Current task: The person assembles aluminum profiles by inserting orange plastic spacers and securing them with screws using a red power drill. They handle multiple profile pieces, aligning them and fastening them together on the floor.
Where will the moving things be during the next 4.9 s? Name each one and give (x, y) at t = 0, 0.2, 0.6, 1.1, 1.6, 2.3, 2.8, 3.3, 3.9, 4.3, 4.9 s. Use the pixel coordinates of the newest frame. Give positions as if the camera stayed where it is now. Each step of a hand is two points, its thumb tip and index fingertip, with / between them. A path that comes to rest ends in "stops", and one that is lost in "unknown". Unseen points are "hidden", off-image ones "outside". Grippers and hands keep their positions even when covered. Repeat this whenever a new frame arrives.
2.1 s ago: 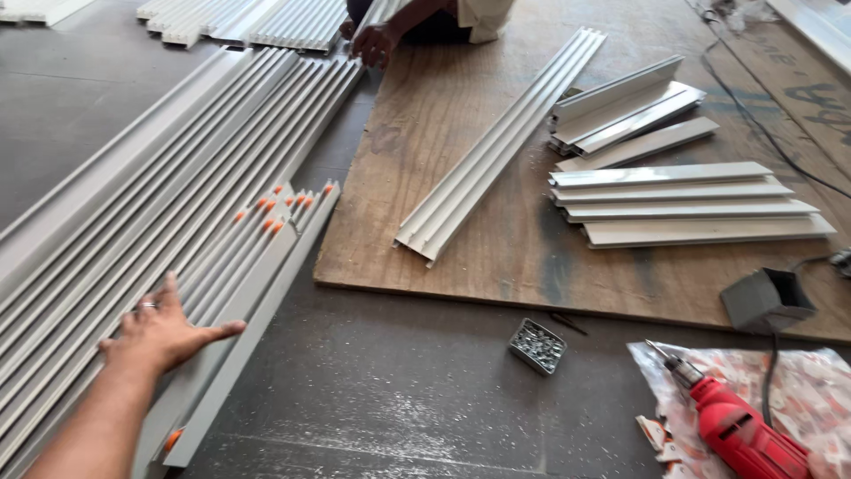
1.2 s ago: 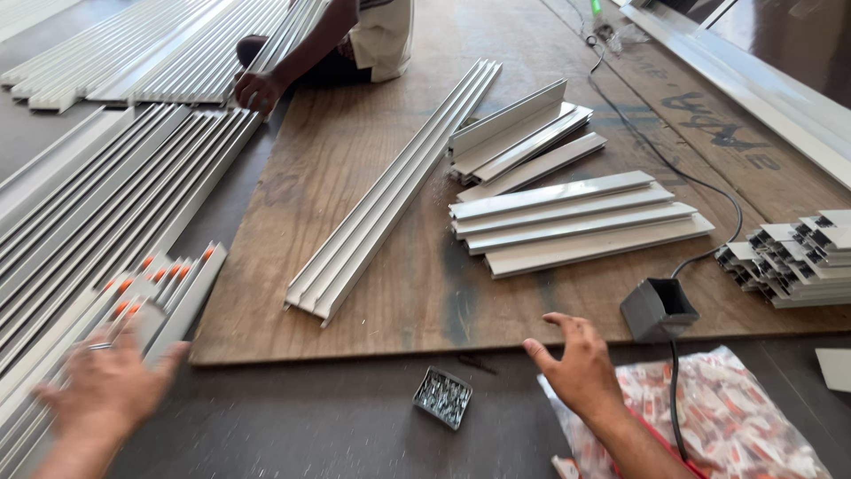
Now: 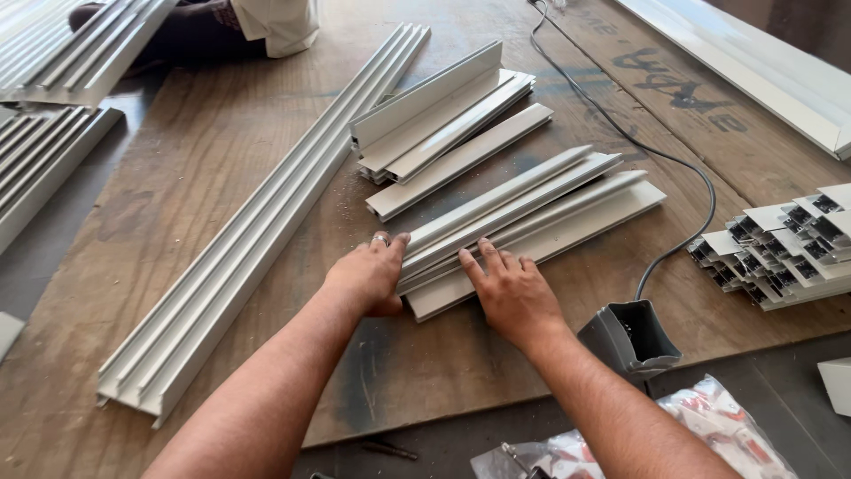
short white aluminum profile: (539, 250) (539, 250) (539, 250) (512, 262) (541, 264) (496, 248) (458, 386) outside outside outside hidden
short white aluminum profile: (489, 202) (491, 210) (480, 203) (463, 210) (442, 240) (445, 231) (392, 338) outside outside outside outside
left hand: (390, 300)/(401, 232) (389, 309)/(393, 245) (391, 287)/(386, 255) (396, 312)/(377, 261) (381, 320)/(367, 284) (417, 304)/(391, 276) outside/(335, 420) outside outside outside outside
right hand: (491, 280)/(465, 247) (491, 287)/(499, 247) (465, 285)/(463, 267) (428, 315)/(427, 285) (482, 287)/(530, 282) (472, 269)/(484, 260) (386, 465)/(455, 393) outside outside outside outside

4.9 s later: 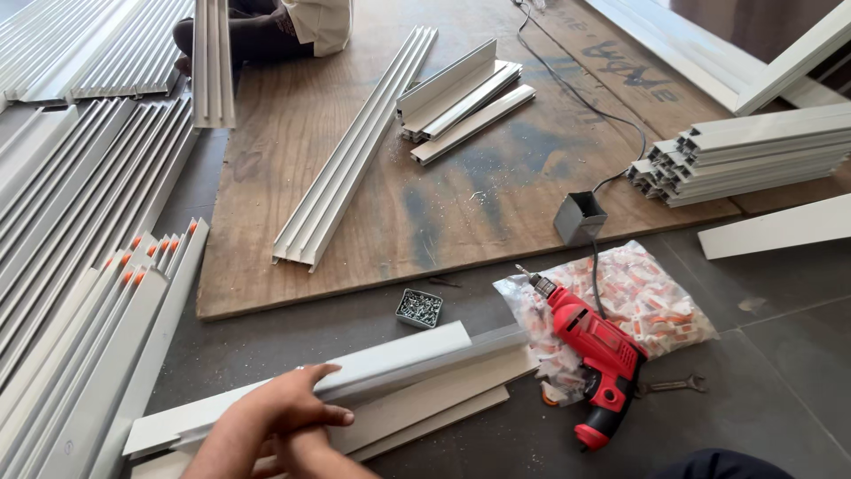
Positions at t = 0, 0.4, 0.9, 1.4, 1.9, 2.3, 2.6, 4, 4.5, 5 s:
short white aluminum profile: (306, 382) (306, 382) (306, 382) (306, 382) (306, 382) (306, 382) (306, 382) (327, 348) (322, 351) (321, 352)
short white aluminum profile: (356, 382) (347, 386) (348, 385) (356, 392) (345, 405) (348, 399) (344, 399) (329, 375) (323, 379) (322, 381)
short white aluminum profile: (386, 406) (363, 422) (350, 408) (360, 414) (377, 446) (301, 363) (345, 384) (329, 362) (323, 364) (322, 365)
left hand: (349, 424)/(338, 365) (314, 411)/(329, 382) (344, 428)/(328, 378) (332, 388)/(327, 392) outside/(384, 405) (346, 359)/(347, 338) (346, 415)/(350, 372) (326, 386)/(316, 348) (341, 386)/(320, 341) (343, 379)/(324, 340)
right hand: (307, 425)/(301, 430) (468, 408)/(446, 371) (445, 379)/(432, 366) (457, 391)/(439, 376) (451, 404)/(462, 385) (445, 338)/(429, 323) (429, 342)/(430, 337) (429, 375)/(427, 372) (423, 402)/(414, 379) (426, 407)/(414, 370)

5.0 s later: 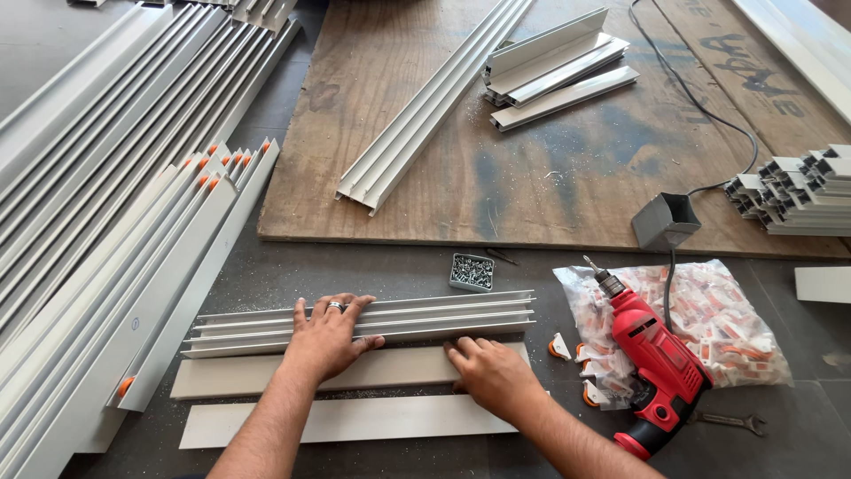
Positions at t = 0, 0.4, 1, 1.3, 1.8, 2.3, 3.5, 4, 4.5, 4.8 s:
short white aluminum profile: (359, 419) (359, 419) (386, 390) (371, 385) (365, 372) (352, 384) (323, 387) stops
short white aluminum profile: (364, 309) (364, 309) (364, 309) (364, 309) (357, 316) (357, 326) (334, 329) stops
short white aluminum profile: (359, 338) (356, 340) (356, 340) (356, 340) (348, 344) (345, 355) (325, 357) stops
short white aluminum profile: (362, 323) (360, 326) (360, 326) (360, 326) (353, 330) (352, 340) (329, 343) stops
short white aluminum profile: (351, 371) (352, 359) (352, 357) (348, 356) (346, 359) (343, 369) (321, 372) stops
small steel wrench: (727, 420) (727, 420) (727, 420) (727, 420) (727, 420) (727, 420) (727, 420) (727, 420) (727, 420) (710, 410)
left hand: (380, 341)/(366, 299) (378, 374)/(368, 299) (394, 367)/(368, 304) (396, 361)/(365, 304) (384, 395)/(368, 303) (347, 390)/(369, 313) (393, 393)/(402, 318) (397, 392)/(403, 318) (393, 391)/(406, 316) (421, 404)/(408, 314)
right hand: (456, 387)/(450, 349) (458, 368)/(462, 350) (472, 383)/(468, 378) (445, 398)/(440, 347) (452, 353)/(452, 355) (543, 360)/(550, 318) (508, 389)/(520, 359) (498, 385)/(518, 365) (716, 350)/(717, 338) (695, 417)/(702, 400)

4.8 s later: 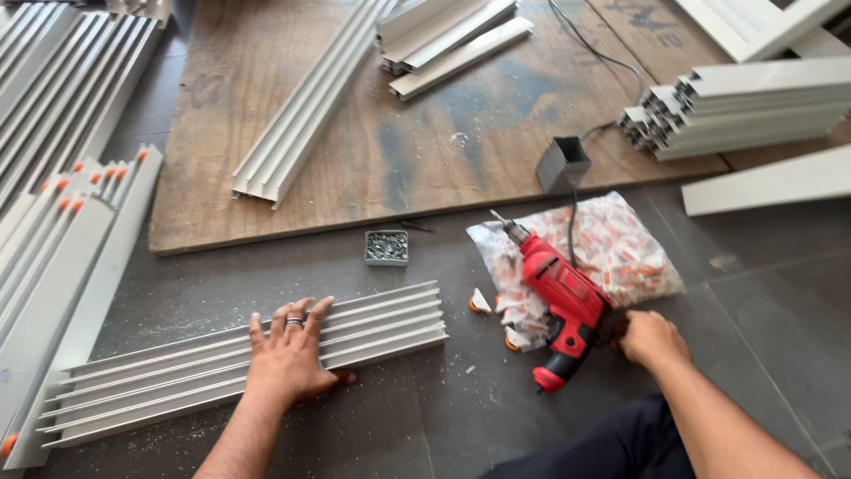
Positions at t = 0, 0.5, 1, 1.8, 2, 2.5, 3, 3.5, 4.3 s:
small steel wrench: (622, 333) (615, 281) (478, 309) (473, 298) (472, 295) (468, 291) (471, 290) (470, 300) (480, 223)
left hand: (352, 384)/(327, 297) (382, 332)/(354, 285) (392, 323)/(355, 295) stops
right hand: (616, 341)/(621, 325) (602, 284)/(604, 266) (451, 313)/(456, 313) (441, 353)/(469, 314) (434, 349)/(467, 313) (435, 347)/(466, 315) (435, 349)/(460, 313) (440, 343)/(467, 318) (478, 241)/(473, 226)

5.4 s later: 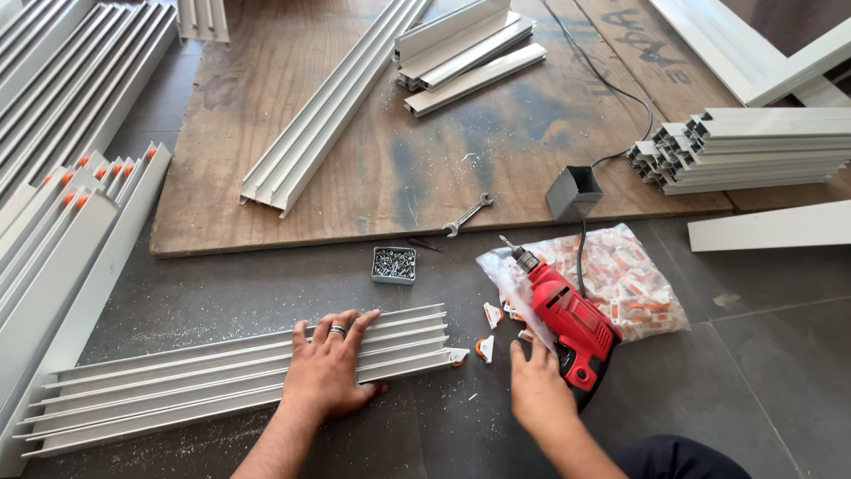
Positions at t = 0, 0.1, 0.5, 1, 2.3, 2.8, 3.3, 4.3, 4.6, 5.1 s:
orange and white plastic spacer: hidden hidden hidden (497, 337) (435, 338) stops
orange and white plastic spacer: (456, 357) (456, 357) (456, 357) (456, 357) (465, 348) (465, 364) (439, 363) stops
orange and white plastic spacer: (484, 349) (484, 349) (483, 349) (476, 353) hidden hidden (484, 355) (438, 351) (431, 350) (431, 350)
orange and white plastic spacer: (513, 311) (513, 311) (513, 311) (513, 311) (513, 311) (513, 311) (513, 311) (513, 311) (478, 301) (462, 313)
right hand: (520, 385)/(513, 337) (523, 384)/(517, 340) (504, 362)/(492, 315) (487, 345)/(499, 313) (465, 364)/(473, 345) (473, 364)/(463, 369) (482, 367)/(488, 340) (458, 347)/(450, 351) (483, 332)/(474, 321) (469, 327)/(459, 314)

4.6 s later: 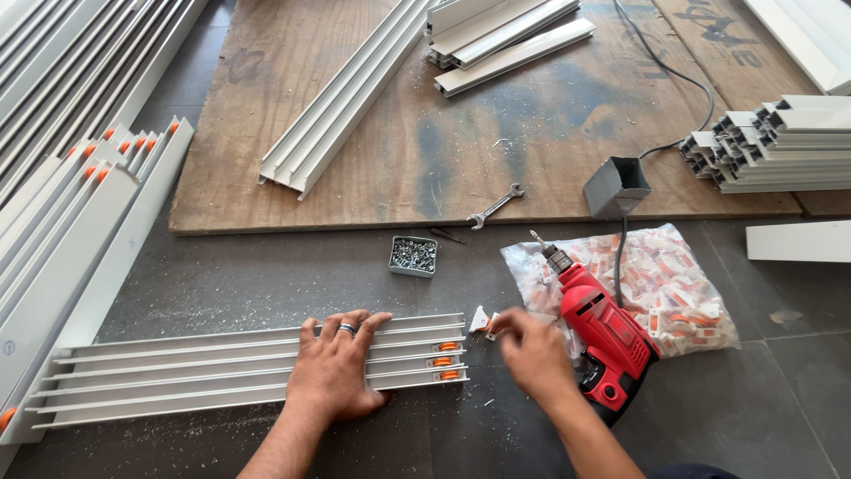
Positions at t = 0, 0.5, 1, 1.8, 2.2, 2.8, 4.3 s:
red power drill: (605, 322) (605, 322) (605, 322) (605, 322) (605, 322) (605, 322) (572, 294)
orange and white plastic spacer: (493, 325) (477, 328) (450, 333) stops
orange and white plastic spacer: (479, 319) (479, 319) (479, 318) (474, 322) (444, 319) (433, 319) (433, 319)
left hand: (378, 399)/(382, 313) (377, 399)/(383, 313) (379, 401)/(382, 313) (378, 398)/(383, 312) (377, 398)/(383, 312) (410, 387)/(386, 312) (405, 242)/(405, 239)
right hand: (502, 339)/(492, 326) (486, 334)/(476, 319) (488, 337)/(488, 301) (487, 319)/(478, 318) (468, 315)/(463, 320) (633, 321)/(659, 319) (595, 330)/(566, 302)

